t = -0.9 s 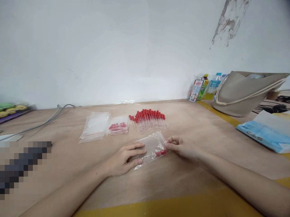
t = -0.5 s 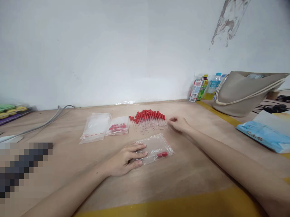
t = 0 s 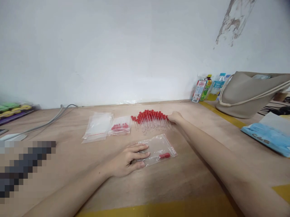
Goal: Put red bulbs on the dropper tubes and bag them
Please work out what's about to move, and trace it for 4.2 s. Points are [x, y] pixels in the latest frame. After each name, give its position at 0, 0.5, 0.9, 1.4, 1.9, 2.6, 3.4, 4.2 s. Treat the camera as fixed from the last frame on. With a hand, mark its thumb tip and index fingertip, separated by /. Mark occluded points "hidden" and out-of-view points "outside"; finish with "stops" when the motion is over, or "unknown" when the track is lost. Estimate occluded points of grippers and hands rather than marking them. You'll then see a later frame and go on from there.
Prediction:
dropper with red bulb: [168, 121] [176, 125] [166, 141] [159, 151] [157, 154] stops
dropper with red bulb: hidden hidden hidden hidden hidden [167, 120] [176, 125] [159, 149]
right hand: [166, 117]/[170, 118] [177, 118]/[178, 115] [173, 133]/[176, 133] [168, 147]/[167, 144] [167, 142]/[171, 151] [165, 116]/[166, 116] [179, 116]/[179, 118] [167, 145]/[166, 145]

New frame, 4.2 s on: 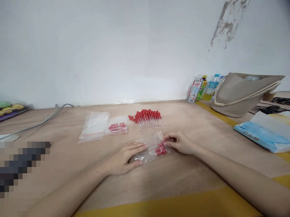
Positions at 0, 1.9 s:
right hand: [163, 144]/[163, 144] [170, 113]/[170, 114]

